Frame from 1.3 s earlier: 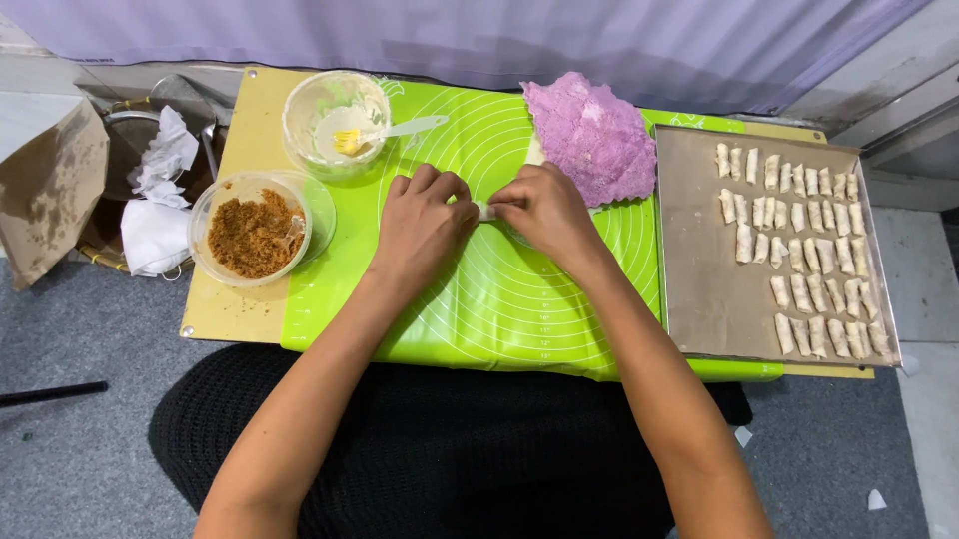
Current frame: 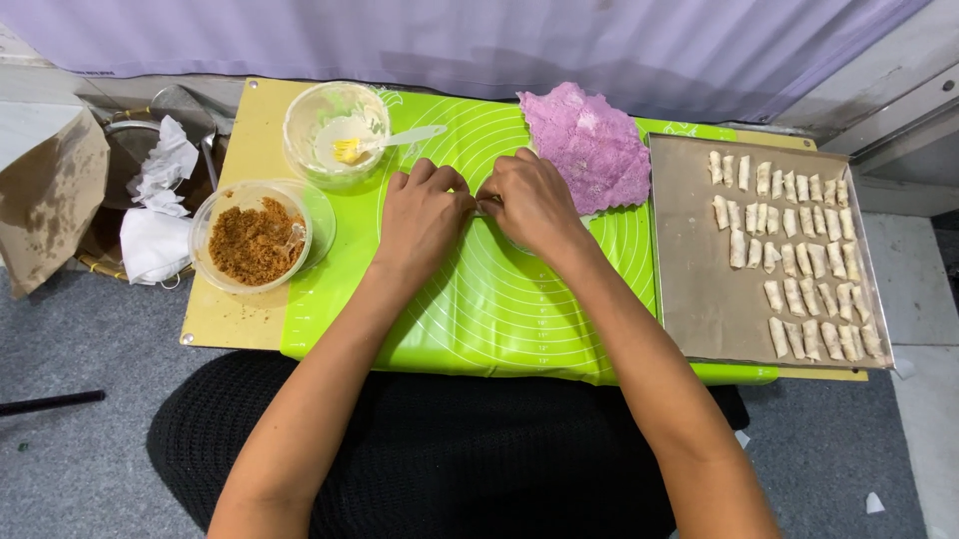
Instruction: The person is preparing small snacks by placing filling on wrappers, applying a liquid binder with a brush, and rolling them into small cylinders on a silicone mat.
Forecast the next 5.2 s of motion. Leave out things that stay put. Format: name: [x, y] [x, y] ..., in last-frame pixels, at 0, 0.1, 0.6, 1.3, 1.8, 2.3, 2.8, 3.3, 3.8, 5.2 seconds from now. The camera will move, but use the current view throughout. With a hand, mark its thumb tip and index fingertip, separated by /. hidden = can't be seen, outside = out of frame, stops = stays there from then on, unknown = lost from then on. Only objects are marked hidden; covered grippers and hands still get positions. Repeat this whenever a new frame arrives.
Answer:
small rolled pastry snack: [478, 208] [477, 208] [473, 206] [472, 199] [470, 200] [527, 194] [726, 264] [761, 298] [748, 298] hidden
left hand: [469, 205]/[469, 210] [465, 205]/[469, 209] [463, 204]/[467, 200] [462, 191]/[466, 192] [464, 201]/[464, 193] [511, 201]/[504, 198] [714, 267]/[719, 259] [745, 291]/[764, 284] [732, 296]/[758, 299] [730, 295]/[758, 289]
right hand: [485, 209]/[485, 207] [485, 207]/[488, 206] [480, 202]/[484, 206] [475, 200]/[480, 198] [473, 203]/[484, 197] [520, 204]/[541, 196] [716, 274]/[737, 276] [749, 301]/[760, 309] [741, 290]/[750, 305] [763, 298]/[755, 304]

